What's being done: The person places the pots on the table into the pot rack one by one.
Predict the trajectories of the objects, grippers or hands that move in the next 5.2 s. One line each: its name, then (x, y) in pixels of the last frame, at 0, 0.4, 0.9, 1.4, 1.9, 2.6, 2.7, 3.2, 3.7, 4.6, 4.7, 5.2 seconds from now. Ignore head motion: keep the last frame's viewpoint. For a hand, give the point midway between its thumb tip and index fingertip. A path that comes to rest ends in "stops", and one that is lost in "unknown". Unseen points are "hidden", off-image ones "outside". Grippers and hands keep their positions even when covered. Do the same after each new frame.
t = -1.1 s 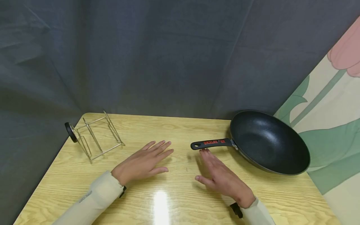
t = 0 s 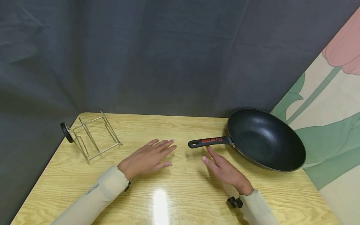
right hand: (209, 151) (210, 149) (210, 147) (215, 144) (215, 141) (227, 138) (227, 138) (227, 138) (229, 136) stops

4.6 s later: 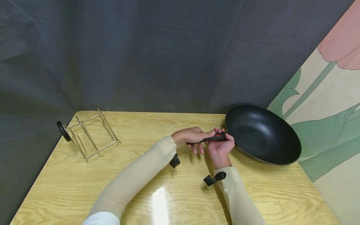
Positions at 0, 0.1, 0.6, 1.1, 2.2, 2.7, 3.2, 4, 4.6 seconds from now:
black wok with red-lettered handle: (262, 134) (262, 135) (262, 135) (261, 134) (260, 132) (261, 133) (262, 131) (267, 121) (268, 119)
left hand: (215, 139) (214, 140) (213, 142) (213, 144) (213, 157) (211, 160) (210, 160) stops

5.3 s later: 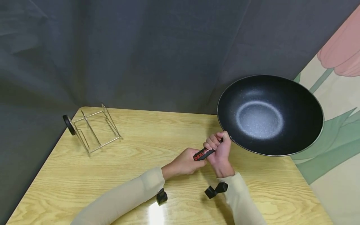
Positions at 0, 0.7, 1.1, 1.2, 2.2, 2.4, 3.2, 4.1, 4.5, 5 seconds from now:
black wok with red-lettered handle: (268, 116) (270, 109) (268, 104) (267, 103) (237, 86) (226, 81) (201, 73) (177, 64) (163, 65) (152, 66)
left hand: (208, 164) (206, 168) (203, 171) (202, 171) (195, 175) (193, 174) (186, 175) (185, 171) (184, 174) (179, 175)
right hand: (223, 137) (219, 140) (214, 140) (214, 139) (197, 139) (192, 138) (180, 138) (171, 137) (165, 140) (157, 141)

